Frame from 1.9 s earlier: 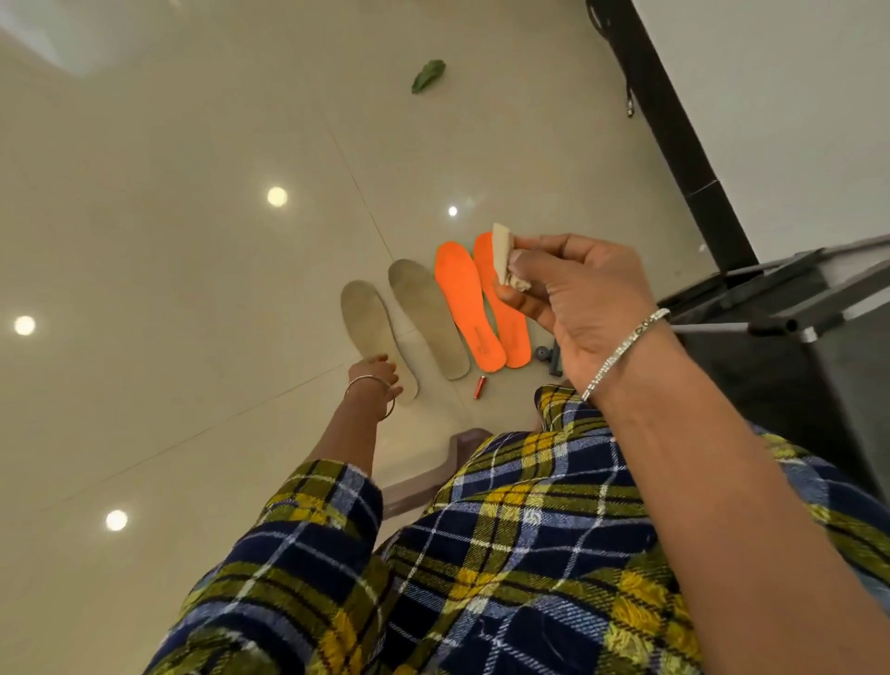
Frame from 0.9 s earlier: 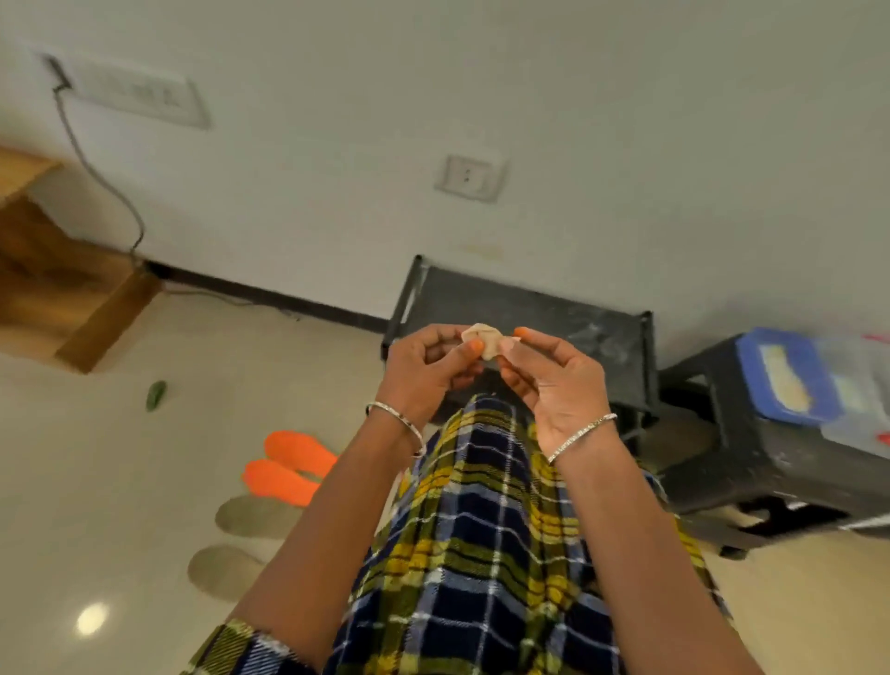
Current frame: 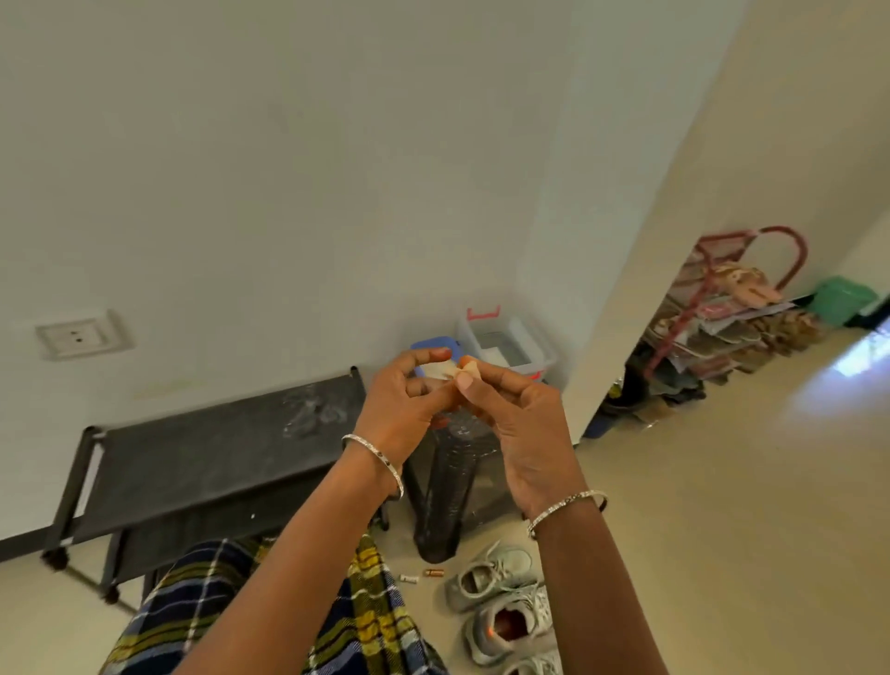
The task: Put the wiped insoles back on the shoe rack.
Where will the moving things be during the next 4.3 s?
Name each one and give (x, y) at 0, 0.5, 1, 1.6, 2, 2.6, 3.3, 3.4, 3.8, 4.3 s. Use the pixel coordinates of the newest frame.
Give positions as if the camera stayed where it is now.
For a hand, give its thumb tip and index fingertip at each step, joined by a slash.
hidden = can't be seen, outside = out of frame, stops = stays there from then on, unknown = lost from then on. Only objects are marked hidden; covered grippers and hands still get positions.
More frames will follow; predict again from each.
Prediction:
left hand: (463, 382)/(454, 358) (460, 383)/(459, 380) (420, 377)/(423, 372) (424, 392)/(422, 374) (399, 396)/(407, 389) (218, 461)/(225, 446) outside outside outside outside
right hand: (466, 380)/(464, 360) (471, 380)/(475, 374) (452, 373)/(457, 373) (445, 372)/(446, 378) (421, 385)/(420, 381) (241, 435)/(236, 429) outside outside outside outside

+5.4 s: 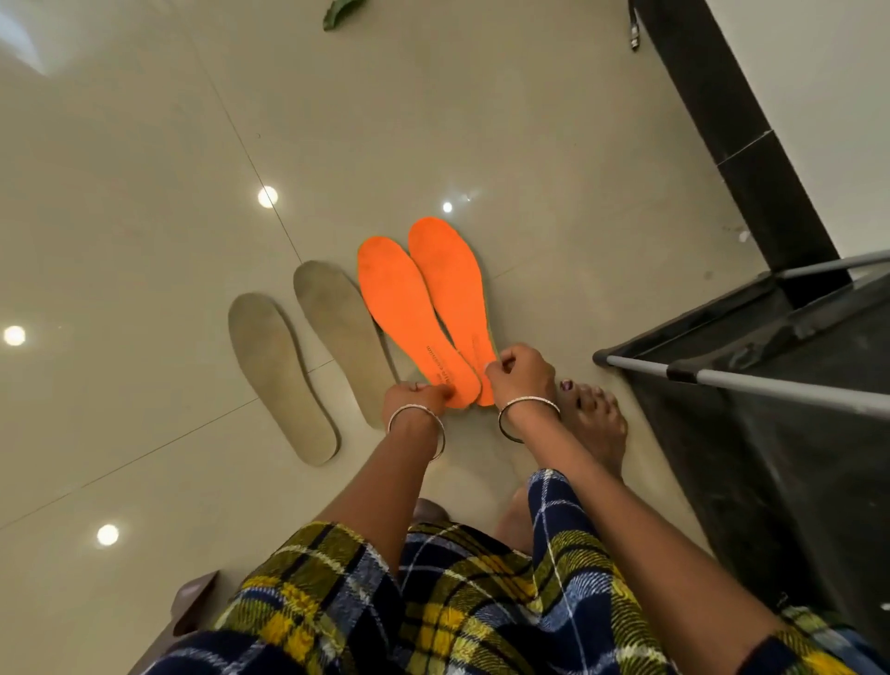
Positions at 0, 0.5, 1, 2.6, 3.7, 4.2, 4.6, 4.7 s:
orange insole: (412, 319) (436, 352) (593, 546) (837, 529) (829, 482) (816, 473) (834, 445) (834, 445)
orange insole: (456, 299) (530, 334) outside outside (880, 579) (869, 562) (880, 563) outside
left hand: (455, 389)/(433, 393) (446, 414)/(427, 395) outside/(506, 622) (774, 553)/(767, 503) (775, 492)/(768, 460) (766, 488)/(743, 473) (716, 494)/(718, 480) (693, 503)/(684, 484)
right hand: (494, 366)/(494, 367) (558, 379)/(563, 362) outside outside (842, 567)/(837, 572) (782, 556)/(799, 554) (801, 573)/(804, 558) (773, 585)/(791, 581)

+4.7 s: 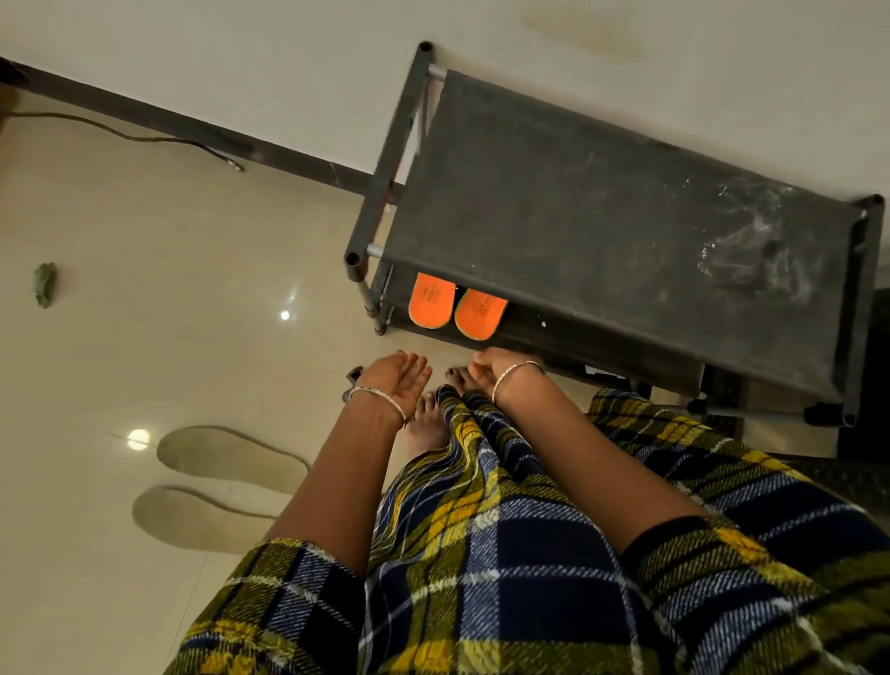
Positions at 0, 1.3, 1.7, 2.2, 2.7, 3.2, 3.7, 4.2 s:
beige insole: (199, 520) (199, 520) (193, 526) (197, 521) (201, 521) (193, 511) (174, 502) (124, 450)
beige insole: (231, 458) (231, 458) (231, 458) (225, 460) (227, 462) (217, 465) (227, 434) (281, 367)
right hand: (470, 361)/(475, 352) (234, 433)/(232, 433) (262, 458)/(257, 465) (275, 481)/(279, 449) (281, 464)/(287, 463) (268, 468)/(271, 459) (262, 434)/(268, 418) (355, 389)/(351, 387)

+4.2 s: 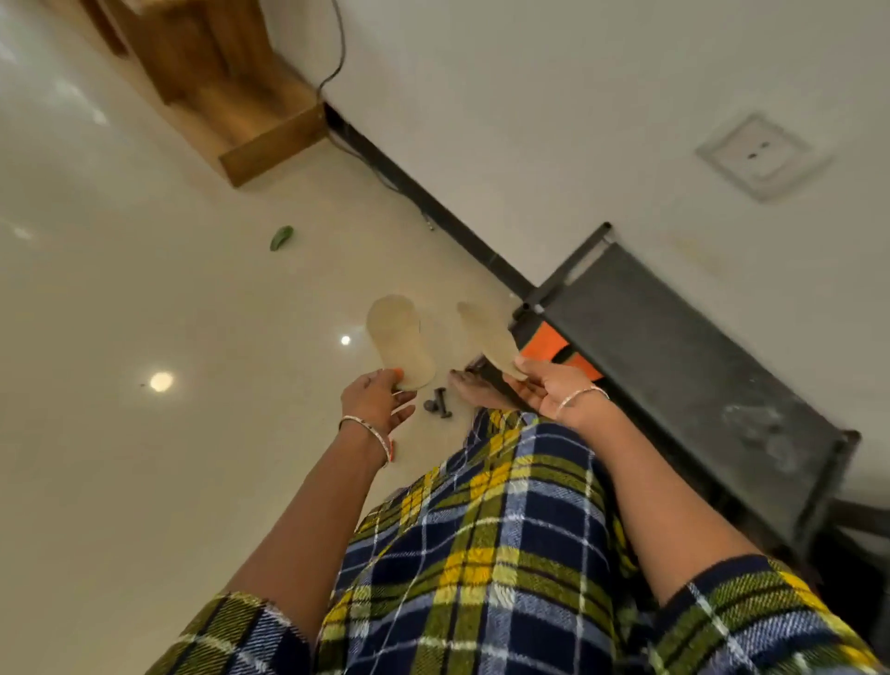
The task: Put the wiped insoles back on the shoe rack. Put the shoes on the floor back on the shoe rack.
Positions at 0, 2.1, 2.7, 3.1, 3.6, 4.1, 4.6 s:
beige insole: (399, 340) hidden (614, 422) stops
beige insole: (491, 338) hidden (646, 451) stops

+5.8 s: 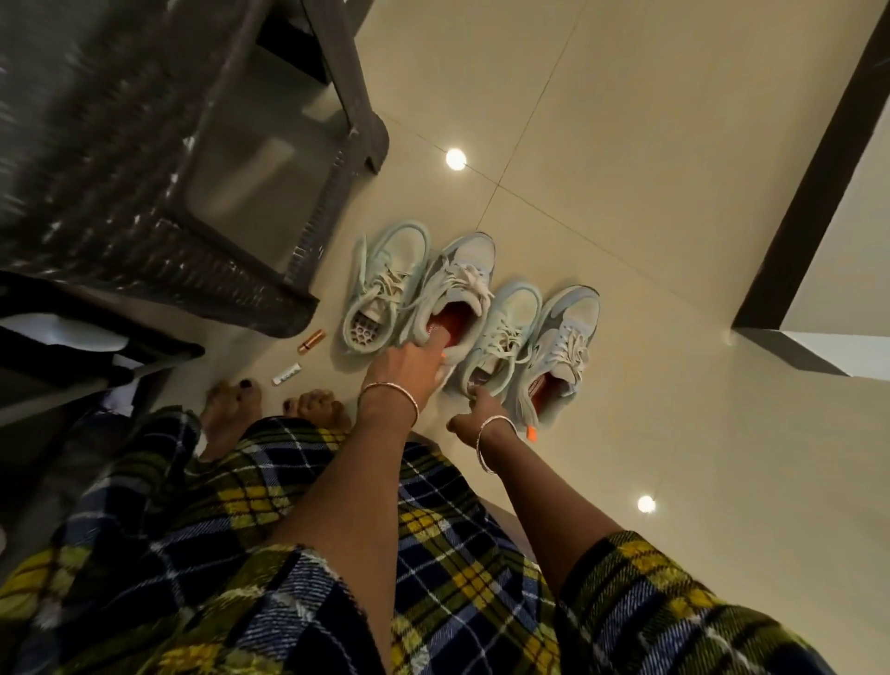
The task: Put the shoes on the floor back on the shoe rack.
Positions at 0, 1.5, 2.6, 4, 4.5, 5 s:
grey sneaker with orange heel tab: (452, 303) (523, 354) (525, 435) hidden hidden hidden
grey sneaker with orange heel tab: (556, 359) (562, 360) (670, 402) hidden outside outside
pale green sneaker: (498, 341) (431, 304) stops
left hand: (441, 362)/(437, 331) (492, 402)/(498, 382) (479, 590)/(427, 548) unknown
right hand: (453, 423)/(473, 389) (520, 432)/(541, 423) (683, 522)/(776, 573) unknown

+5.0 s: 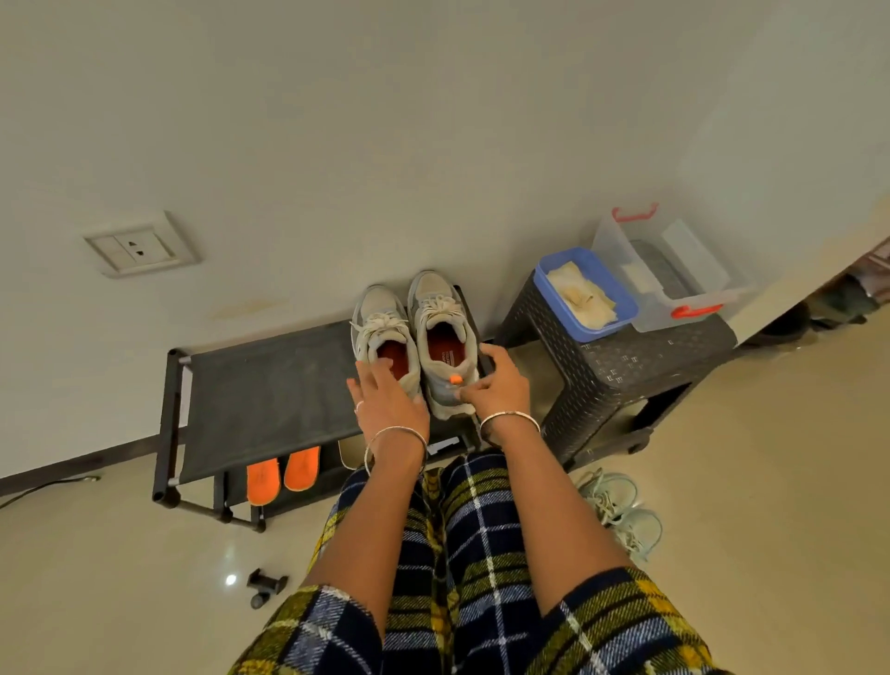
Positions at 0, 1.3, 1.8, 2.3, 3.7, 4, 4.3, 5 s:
grey sneaker with orange heel tab: (385, 341) hidden hidden hidden hidden hidden (379, 358) (379, 358)
pale green sneaker: (608, 495) (605, 499) (596, 502) (605, 499) (397, 464) (218, 433) (191, 411) (251, 382)
pale green sneaker: (637, 534) (628, 536) (623, 542) (633, 536) (505, 454) (335, 409) (284, 383) (308, 366)
left hand: (416, 397)/(392, 371) (577, 517)/(589, 503) (565, 510)/(572, 512) (601, 509)/(600, 496) (362, 588)/(355, 543) (187, 529)/(176, 504) (183, 471)/(177, 459) (251, 428)/(249, 422)
right hand: (455, 394)/(474, 357) (575, 559)/(601, 555) (582, 561)/(584, 565) (617, 549)/(618, 561) (459, 538)/(507, 565) (287, 481)/(320, 471) (276, 436)/(293, 434) (289, 407)/(310, 407)

